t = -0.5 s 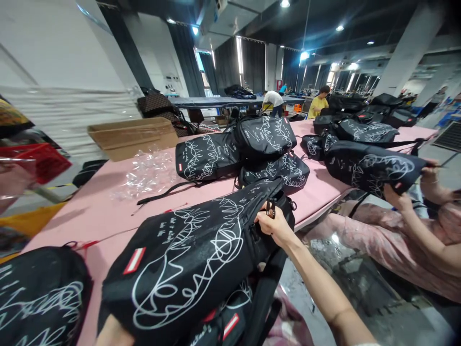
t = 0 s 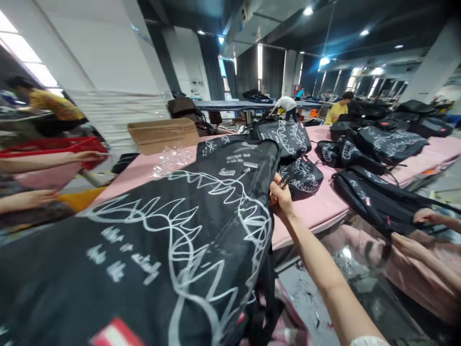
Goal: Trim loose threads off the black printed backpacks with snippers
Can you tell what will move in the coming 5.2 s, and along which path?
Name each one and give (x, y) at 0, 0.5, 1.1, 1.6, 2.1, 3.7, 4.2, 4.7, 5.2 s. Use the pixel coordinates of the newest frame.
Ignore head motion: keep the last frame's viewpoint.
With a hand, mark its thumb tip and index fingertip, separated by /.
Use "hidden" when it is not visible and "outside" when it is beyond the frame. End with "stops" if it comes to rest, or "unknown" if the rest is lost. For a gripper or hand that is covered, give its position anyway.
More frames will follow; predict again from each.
black printed backpack: (162, 245) (199, 293) (194, 275) (192, 264) (193, 259) (181, 268) (185, 268) (188, 269) (191, 265)
small thread snippers: (283, 183) (242, 210) (219, 214) (245, 220) (269, 226) hidden (262, 224) stops
right hand: (267, 182)/(263, 182) (232, 215)/(241, 218) (227, 217)/(220, 209) (236, 252)/(233, 258) (256, 231)/(253, 234) (208, 233)/(206, 236) (248, 271)/(244, 268) (218, 200)/(215, 198) (215, 204)/(218, 204)

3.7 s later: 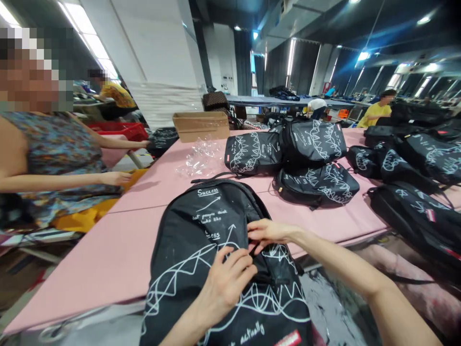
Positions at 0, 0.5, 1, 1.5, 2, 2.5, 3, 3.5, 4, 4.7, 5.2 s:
black printed backpack: (222, 269) (222, 267) (225, 269) (226, 264) (226, 277) (229, 292) (225, 286) (228, 281) (235, 277) (230, 261) (229, 261)
left hand: (246, 269)/(257, 271) (259, 282)/(267, 276) outside/(291, 332) outside/(299, 331) (152, 229)/(157, 221) (158, 334)/outside (192, 235)/(200, 230) (225, 257)/(227, 262) (227, 257)/(226, 266) (162, 218)/(167, 212) (303, 318)/(307, 287)
right hand: (247, 236)/(243, 237) (282, 286)/(278, 281) (253, 200)/(250, 197) (249, 203)/(251, 203) (272, 211)/(271, 202) (290, 278)/(292, 291) (282, 287)/(286, 307) (286, 265)/(280, 270) (223, 213)/(221, 207) (277, 240)/(276, 231) (277, 237)/(277, 231)

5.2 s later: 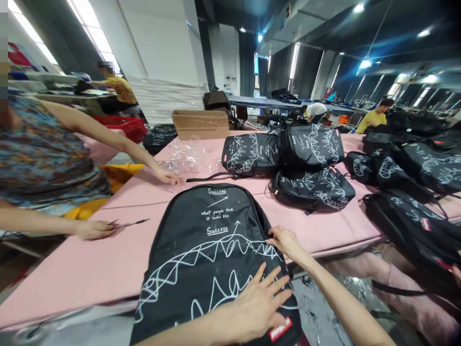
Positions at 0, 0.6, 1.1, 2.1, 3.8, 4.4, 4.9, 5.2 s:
black printed backpack: (216, 267) (217, 278) (219, 258) (217, 263) (223, 282) (222, 288) (204, 296) (205, 294)
small thread snippers: (282, 236) (282, 236) (282, 236) hidden (280, 234) (198, 334) (191, 255) (169, 250)
left hand: (289, 330)/(296, 297) outside/(299, 323) (236, 191)/(237, 184) (179, 187)/(171, 196) (158, 271)/(159, 269) (155, 250)/(155, 250) (147, 261)/(152, 259) (146, 259)/(152, 263)
right hand: (269, 242)/(269, 236) (268, 201)/(266, 203) (243, 179)/(241, 180) (243, 192)/(238, 193) (283, 238)/(281, 234) (184, 336)/(178, 344) (185, 266)/(181, 252) (167, 252)/(168, 248)

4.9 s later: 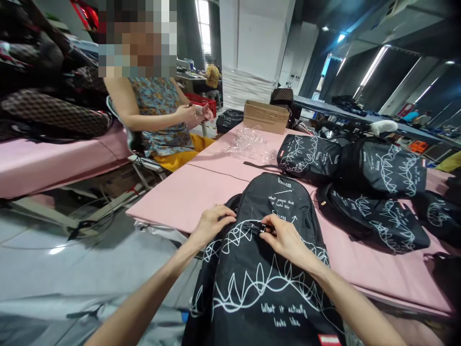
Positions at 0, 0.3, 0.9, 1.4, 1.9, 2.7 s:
black printed backpack: (272, 267) (271, 265) (273, 266) (273, 260) (273, 251) (270, 258)
small thread snippers: (261, 228) (245, 216) (241, 219) (317, 214) (317, 217) (318, 222)
left hand: (234, 217)/(235, 217) (234, 215)/(233, 220) (232, 216)/(232, 221) (219, 205)/(220, 212) (312, 202)/(308, 199) (319, 174)/(301, 180)
right hand: (262, 235)/(260, 223) (251, 218)/(249, 215) (244, 217)/(250, 222) (309, 217)/(308, 214) (317, 245)/(317, 238) (318, 226)/(319, 230)

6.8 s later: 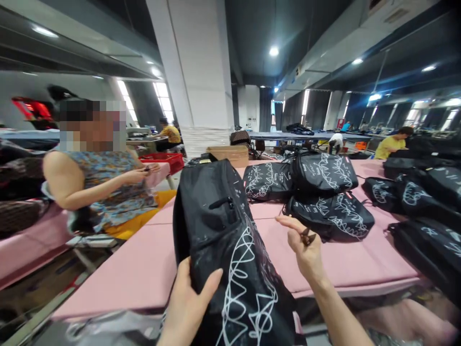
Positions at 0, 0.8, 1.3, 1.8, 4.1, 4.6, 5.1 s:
black printed backpack: (227, 255) (239, 256) (235, 271) (236, 265) (290, 243) (310, 250) (320, 258)
small thread snippers: (306, 236) (257, 273) (266, 315) hidden (361, 280) hidden hidden
left hand: (219, 264)/(201, 255) (226, 248)/(221, 222) (246, 238)/(254, 207) (237, 236)/(247, 220) unknown
right hand: (289, 230)/(281, 223) (261, 265)/(239, 258) (254, 296)/(243, 294) (260, 312)/(252, 310) (360, 270)/(345, 266) (391, 287)/(372, 275) (396, 298)/(384, 297)

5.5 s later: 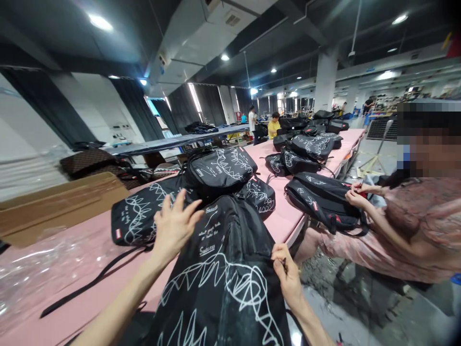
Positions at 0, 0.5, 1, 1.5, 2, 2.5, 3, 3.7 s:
black printed backpack: (223, 279) (226, 289) (222, 305) (225, 299) (223, 286) (211, 322) (216, 308) (196, 339)
small thread snippers: hidden hidden hidden (225, 345) (232, 293) outside outside outside
left hand: (203, 214)/(206, 207) (224, 263)/(235, 234) (221, 294)/(224, 281) (223, 293)/(230, 266) (226, 307)/(220, 282) outside outside (170, 338)/(157, 313)
right hand: (276, 259)/(272, 265) (242, 278)/(226, 286) (225, 332)/(226, 335) (220, 317)/(225, 324) (219, 294)/(224, 298) outside/(225, 333) outside outside

